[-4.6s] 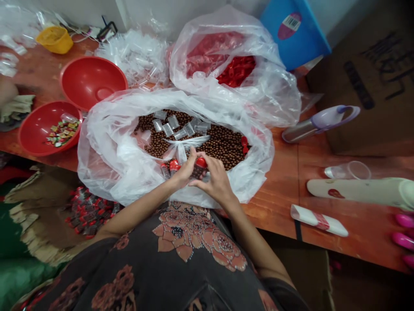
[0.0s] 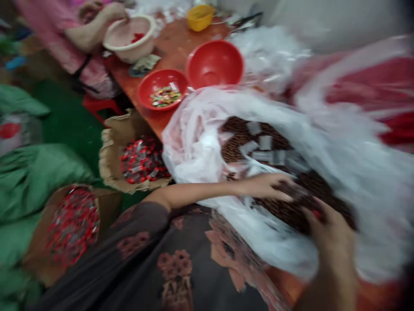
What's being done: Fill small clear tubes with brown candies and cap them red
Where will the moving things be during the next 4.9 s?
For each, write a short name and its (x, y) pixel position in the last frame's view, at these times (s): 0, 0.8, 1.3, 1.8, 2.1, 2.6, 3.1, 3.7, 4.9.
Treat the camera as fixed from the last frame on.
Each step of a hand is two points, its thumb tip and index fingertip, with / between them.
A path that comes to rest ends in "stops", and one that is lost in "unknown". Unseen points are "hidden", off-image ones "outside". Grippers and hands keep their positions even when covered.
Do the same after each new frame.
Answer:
small clear tube: (291, 190) (273, 182) (270, 191) (268, 193) (269, 196) (270, 197) (276, 196) (274, 201) (291, 174)
red cap with loop: (316, 213) (301, 197) (282, 194) (278, 194) (278, 196) (278, 198) (283, 195) (280, 193) (300, 163)
left hand: (295, 201)/(297, 193) (288, 195)/(291, 185) (292, 207)/(297, 199) (291, 210)/(294, 201) (293, 214)/(298, 205) (295, 215)/(295, 212) (298, 210)/(300, 205) (301, 182)/(306, 209) (332, 154)/(364, 186)
right hand: (310, 206)/(310, 196) (339, 208)/(352, 203) (313, 206)/(305, 195) (295, 214)/(303, 202) (271, 211)/(307, 205) (269, 207)/(311, 197) (322, 211)/(327, 201) (270, 207)/(297, 193) (288, 199)/(279, 198)

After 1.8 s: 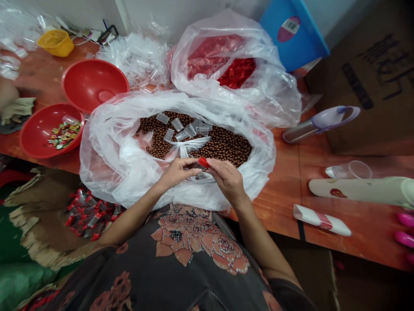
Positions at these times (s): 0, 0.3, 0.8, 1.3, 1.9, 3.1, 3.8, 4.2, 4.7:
small clear tube: (195, 166) (196, 168) (196, 169) (199, 165) (201, 169) (186, 148) (200, 167) (204, 164) (199, 170)
red cap with loop: (203, 162) (204, 163) (204, 165) (206, 160) (205, 160) (191, 135) (202, 158) (207, 153) (201, 161)
left hand: (202, 171)/(206, 162) (204, 173)/(207, 163) (204, 173)/(207, 170) (203, 169)/(209, 163) (199, 148)/(212, 163) (186, 125)/(208, 135) (198, 139)/(207, 167) (193, 137)/(210, 165) (200, 150)/(202, 170)
right hand: (208, 171)/(203, 161) (198, 179)/(205, 162) (194, 178)/(200, 157) (217, 158)/(218, 150) (194, 177)/(201, 156) (209, 161)/(206, 163) (209, 161)/(202, 156) (202, 172)/(210, 148) (194, 179)/(201, 156)

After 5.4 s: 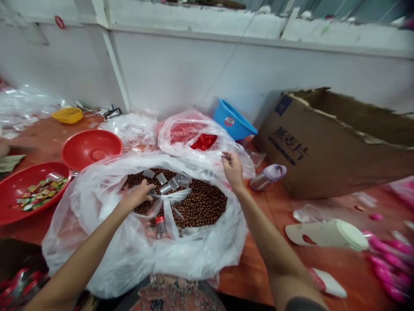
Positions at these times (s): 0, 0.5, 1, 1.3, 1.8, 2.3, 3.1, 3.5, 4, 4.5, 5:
small clear tube: (153, 192) (177, 207) (183, 210) (178, 212) (189, 209) (197, 207) (183, 208) (184, 210) (189, 220) (189, 222) (186, 220)
handful of red caps: hidden (204, 143) (201, 145) (211, 147) (201, 190) (201, 196) stops
red cap with loop: hidden hidden hidden hidden hidden (227, 203) (203, 204) (204, 209) (206, 213) (197, 215) (193, 216)
left hand: (150, 197)/(154, 189) (180, 209)/(177, 208) (184, 208)/(185, 209) (178, 210)/(178, 211) (190, 208)/(190, 211) (201, 206)/(199, 206) (184, 209)/(185, 201) (185, 214)/(187, 206) (194, 226)/(197, 217) (194, 227)/(197, 221) (191, 225)/(193, 216)
right hand: (223, 159)/(220, 153) (193, 152)/(197, 140) (199, 141)/(200, 139) (206, 150)/(209, 144) (206, 186)/(203, 177) (227, 209)/(227, 199) (204, 208)/(203, 197) (206, 207)/(203, 199) (206, 216)/(206, 202) (198, 221)/(203, 219) (195, 229)/(193, 216)

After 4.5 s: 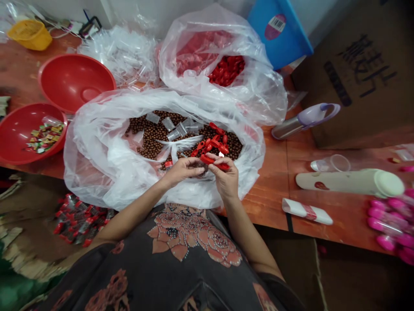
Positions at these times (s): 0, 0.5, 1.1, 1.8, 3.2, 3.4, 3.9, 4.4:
small clear tube: (199, 167) (196, 165) (195, 165) (190, 167) (193, 175) stops
red cap with loop: (208, 160) (204, 160) (202, 161) (192, 157) (195, 168) (195, 167) (194, 166) (192, 169)
left hand: (205, 171)/(207, 165) (202, 169)/(204, 162) (202, 169)/(202, 162) (187, 150)/(196, 153) (190, 157)/(204, 162) (187, 153)/(203, 158) (185, 151)/(205, 159) (194, 160)/(200, 172)
right hand: (210, 166)/(216, 164) (205, 173)/(204, 161) (197, 176)/(204, 157) (194, 175)/(198, 153) (196, 172)/(190, 166) (207, 161)/(202, 154) (201, 170)/(200, 155) (185, 184)/(191, 162)

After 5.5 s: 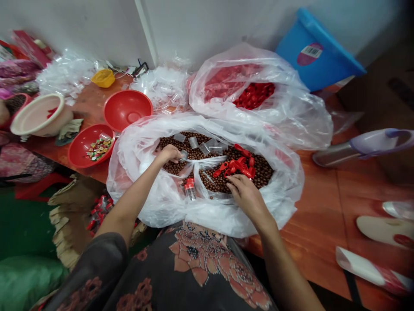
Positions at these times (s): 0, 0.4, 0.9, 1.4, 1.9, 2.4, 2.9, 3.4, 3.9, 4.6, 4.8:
small clear tube: (188, 148) (187, 148) (191, 154) (203, 171) (212, 175) (217, 182) (216, 183) (213, 184) (213, 193) stops
red cap with loop: hidden (220, 170) (220, 171) (223, 173) (238, 171) (223, 169) (228, 173) (222, 178) (216, 183) stops
right hand: (228, 183)/(224, 177) (228, 183)/(224, 175) (224, 180)/(220, 173) (228, 178)/(228, 168) (243, 173)/(248, 172) (232, 171)/(233, 169) (237, 178)/(238, 176) (230, 187)/(223, 177) (210, 199)/(215, 181) (214, 195)/(217, 181) (206, 203)/(214, 178)

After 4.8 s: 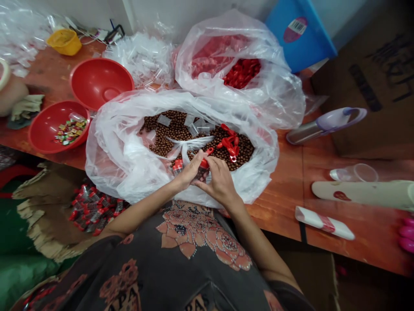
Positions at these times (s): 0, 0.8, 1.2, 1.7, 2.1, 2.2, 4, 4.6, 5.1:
small clear tube: (201, 172) (183, 174) (183, 174) (183, 174) (183, 174) (183, 174) hidden hidden hidden
red cap with loop: (204, 163) (185, 169) (185, 169) (185, 169) (185, 169) (185, 169) hidden hidden hidden
small clear tube: (164, 120) (162, 119) (171, 137) (178, 123) (176, 123) (176, 125) (201, 157) (203, 166) (203, 168)
red cap with loop: hidden (205, 154) (204, 157) (207, 155) (209, 155) (209, 156) (226, 147) (221, 161) (209, 158)
left hand: (202, 151)/(212, 155) (169, 116)/(163, 119) (175, 140)/(172, 130) (185, 124)/(180, 122) (184, 124)/(181, 119) (183, 125)/(179, 120) (202, 166)/(204, 153) (205, 173)/(208, 163) (209, 175)/(212, 169)
right hand: (195, 180)/(203, 156) (188, 174)/(188, 166) (203, 157)/(207, 149) (202, 157)/(206, 154) (205, 155)/(209, 147) (207, 155)/(209, 148) (223, 153)/(218, 149) (222, 156)/(217, 158) (212, 155)/(206, 160)

